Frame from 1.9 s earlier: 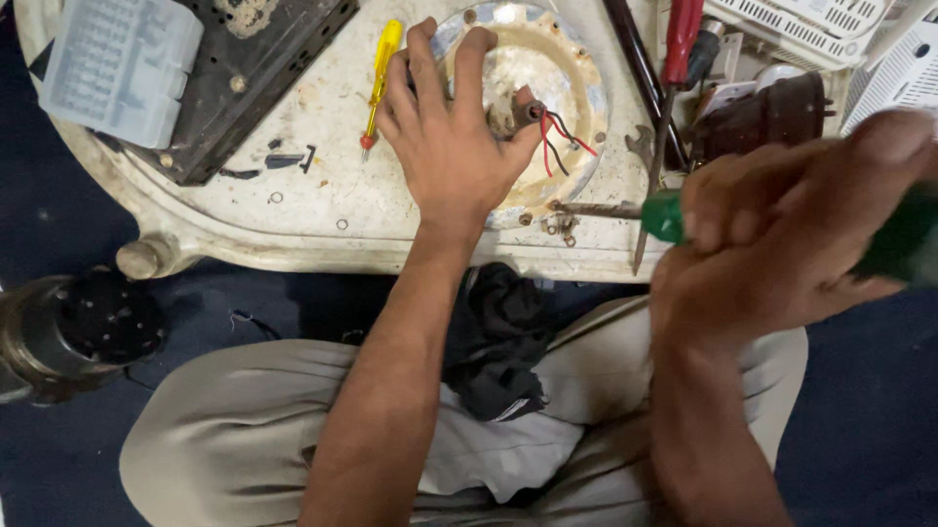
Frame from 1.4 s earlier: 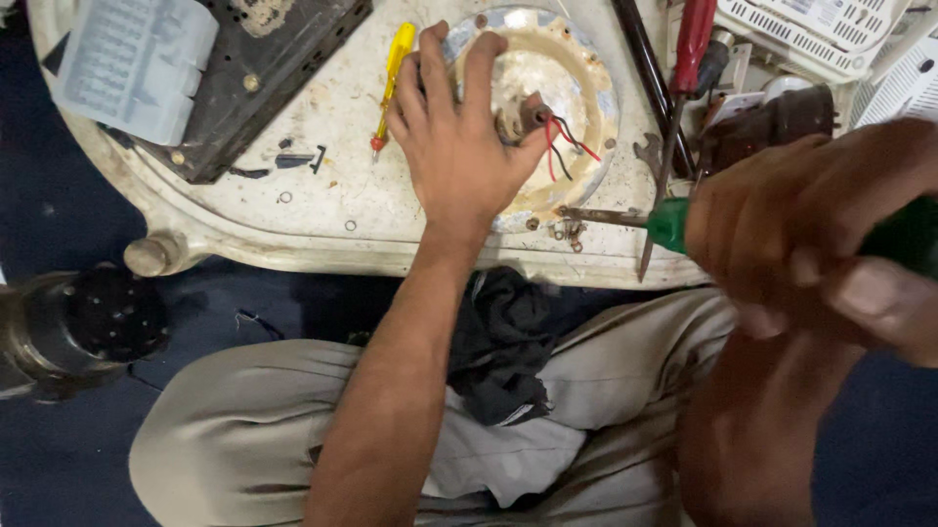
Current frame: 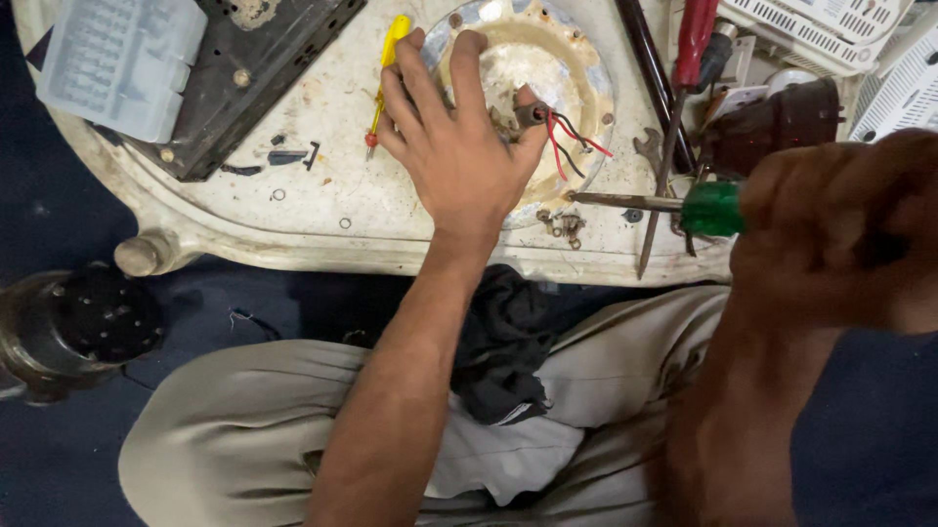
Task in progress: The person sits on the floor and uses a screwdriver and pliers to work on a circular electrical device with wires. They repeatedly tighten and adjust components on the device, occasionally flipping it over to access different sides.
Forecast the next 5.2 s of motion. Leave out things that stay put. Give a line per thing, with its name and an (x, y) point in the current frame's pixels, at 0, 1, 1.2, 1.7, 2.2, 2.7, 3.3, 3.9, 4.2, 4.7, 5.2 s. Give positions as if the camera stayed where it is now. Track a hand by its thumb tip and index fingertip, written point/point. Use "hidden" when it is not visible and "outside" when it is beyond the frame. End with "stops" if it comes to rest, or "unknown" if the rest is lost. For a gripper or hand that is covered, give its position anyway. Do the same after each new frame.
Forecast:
green-handled screwdriver: (712, 208) (726, 256) (676, 237) (670, 232) (674, 228) (702, 223) (776, 220) (773, 214) (780, 258) (748, 211) (726, 202)
left hand: (529, 103)/(472, 37) (556, 102)/(496, 31) (557, 106)/(496, 27) (556, 107)/(496, 22) (561, 105)/(497, 18) (555, 97)/(499, 10) (546, 85)/(505, 0) (546, 73)/outside (545, 89)/outside (546, 79)/outside (547, 82)/outside
right hand: (936, 233)/(886, 223) outside/(902, 351) (865, 256)/(847, 284) (853, 235)/(822, 252) (905, 186)/(835, 244) (902, 125)/(885, 178) (678, 222)/(745, 175) (706, 156)/(811, 157) (671, 302)/(714, 239) (807, 185)/(797, 146) (791, 149)/(830, 135)

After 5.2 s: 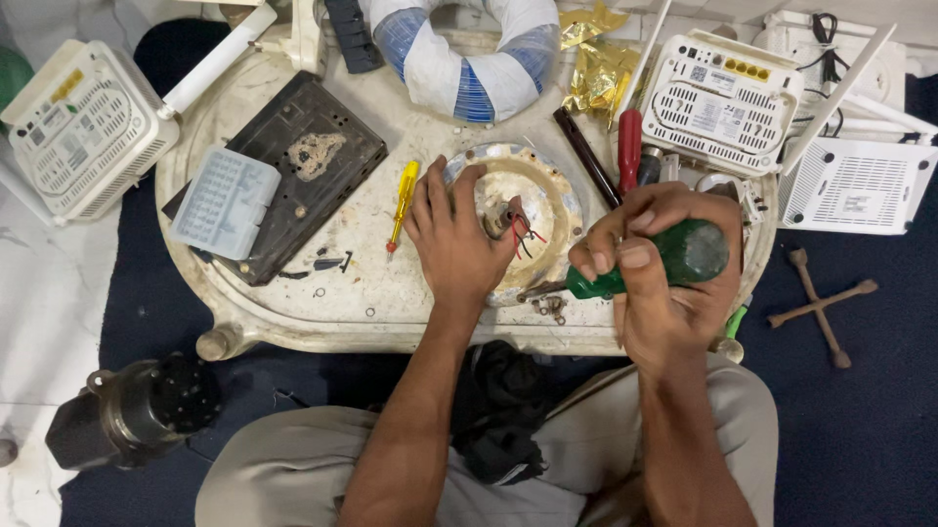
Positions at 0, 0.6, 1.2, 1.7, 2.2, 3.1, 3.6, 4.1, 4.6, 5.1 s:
green-handled screwdriver: (601, 280) (594, 284) (594, 281) (617, 280) (586, 311) (588, 290) (634, 328) (633, 330) (624, 322) (605, 336)
right hand: (626, 245)/(650, 236) (618, 243)/(642, 237) (620, 229)/(657, 230) (573, 269)/(618, 240) (589, 360)/(600, 280) (563, 313)/(599, 259) (574, 287)/(605, 301) (562, 298)/(602, 307) (549, 299)/(590, 302) (528, 309)/(583, 336)

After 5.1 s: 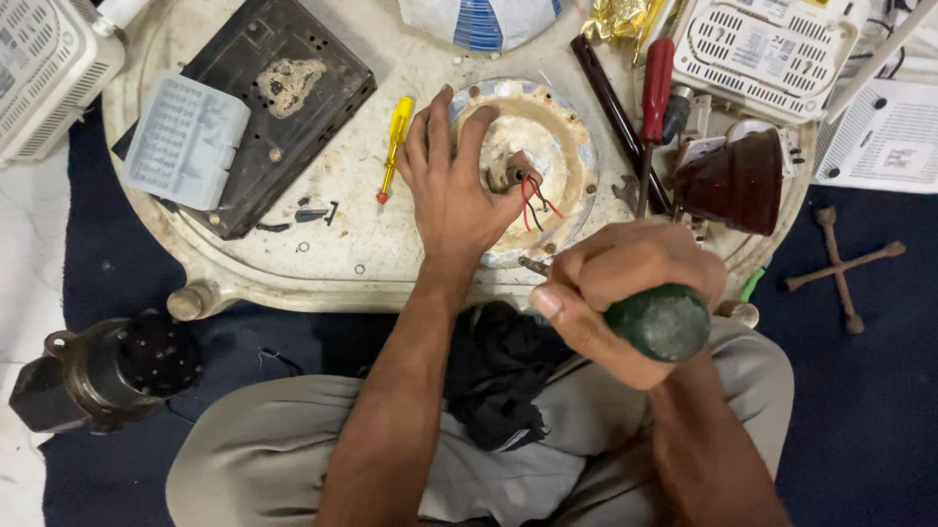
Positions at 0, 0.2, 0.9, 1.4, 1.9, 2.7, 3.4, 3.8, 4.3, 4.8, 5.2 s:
green-handled screwdriver: (639, 318) (636, 320) (631, 318) (647, 309) (553, 290) (591, 402) (565, 360) (633, 355) (602, 335) (576, 365) (569, 369)
round fan motor housing with wires: (510, 171) (510, 171) (520, 179) (531, 180) (504, 197) (538, 213) (527, 192) (523, 197) (518, 185) (516, 193) (517, 193)
left hand: (535, 173)/(492, 110) (526, 172)/(493, 114) (535, 186)/(512, 121) (559, 183)/(538, 110) (646, 380)/(668, 250) (712, 467)/(757, 420) (649, 318)/(637, 313) (719, 401)/(685, 399) (592, 295)/(609, 323) (564, 337)/(587, 335) (550, 356)/(578, 341)
right hand: (546, 280)/(611, 315) (539, 289)/(604, 309) (523, 327)/(573, 330) (534, 320)/(596, 318) (481, 316)/(492, 278) (516, 234)/(519, 181) (494, 186)/(502, 138) (482, 192)/(496, 138) (485, 182)/(494, 127) stops

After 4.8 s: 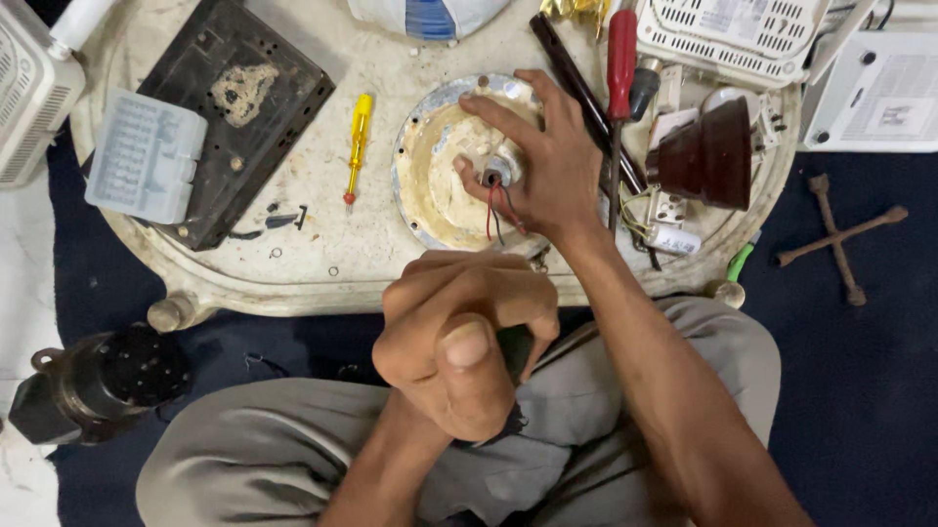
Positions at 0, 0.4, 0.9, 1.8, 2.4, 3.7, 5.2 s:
green-handled screwdriver: (514, 348) (509, 352) (458, 340) (500, 346) (473, 343) (425, 291) hidden
left hand: (482, 320)/(539, 315) (468, 341)/(533, 322) (413, 335)/(448, 306) (611, 328)/(547, 327) (519, 266)/(522, 295) (498, 290)/(437, 240) (470, 334)/(457, 313)
right hand: (460, 161)/(468, 101) (459, 162)/(474, 100) (467, 165)/(482, 103) (477, 158)/(509, 98) (469, 165)/(499, 106) (469, 160)/(505, 106) (473, 159)/(513, 97)

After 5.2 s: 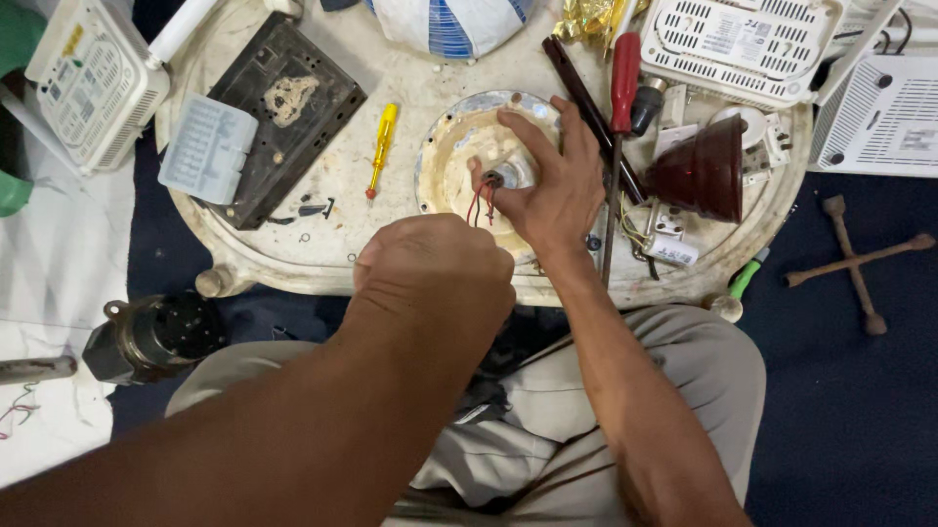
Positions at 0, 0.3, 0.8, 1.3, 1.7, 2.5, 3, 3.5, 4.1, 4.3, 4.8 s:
green-handled screwdriver: hidden hidden hidden (584, 332) (519, 249) (393, 259) (358, 233) (282, 213) (300, 216) (306, 216) (324, 209)
left hand: (442, 307)/(432, 288) (444, 316)/(437, 302) (478, 317)/(474, 301) (576, 362)/(590, 327) (582, 290)/(565, 289) (406, 235)/(442, 223) (313, 197)/(374, 211) (96, 154)/(196, 192) (108, 158)/(194, 184) (127, 156)/(201, 184) (157, 150)/(215, 178)
right hand: (476, 167)/(508, 113) (474, 173)/(507, 114) (482, 164)/(514, 114) (484, 156)/(516, 111) (482, 153)/(518, 97) (478, 155)/(508, 103) (477, 152)/(516, 103) (492, 175)/(522, 97) (583, 205)/(589, 158) (574, 209)/(588, 164) (556, 217)/(582, 153)

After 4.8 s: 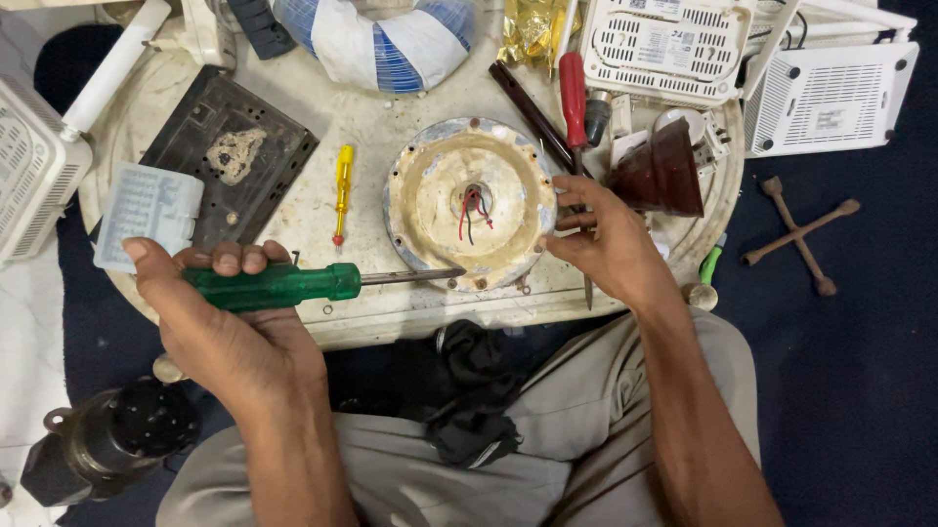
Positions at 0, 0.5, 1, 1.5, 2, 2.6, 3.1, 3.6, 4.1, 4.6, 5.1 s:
green-handled screwdriver: (315, 283) (329, 278) (330, 278) (332, 277) (338, 276) (347, 258) (339, 258) (322, 286) (278, 376) (259, 400) (283, 406)
round fan motor housing with wires: (471, 202) (465, 204) (467, 204) (467, 203) (465, 202) (465, 208) (463, 209) (466, 199) (438, 214) (412, 219) (397, 227)
left hand: (122, 254)/(189, 271) (132, 241)/(207, 263) (139, 246)/(210, 261) (142, 244)/(211, 259) (181, 232)/(226, 251) (263, 227)/(251, 209) (241, 229)/(238, 207) (207, 278)/(197, 252) (74, 392)/(57, 353) (103, 449)/(71, 409) (170, 496)/(160, 448)
right hand: (541, 247)/(554, 181) (524, 264)/(552, 193) (527, 261)/(548, 190) (534, 221)/(545, 184) (537, 203)/(549, 172) (502, 207)/(521, 187) (493, 212)/(527, 183) (484, 206)/(526, 163) (454, 259)/(486, 178) (432, 273)/(451, 191) (419, 290)/(442, 196)

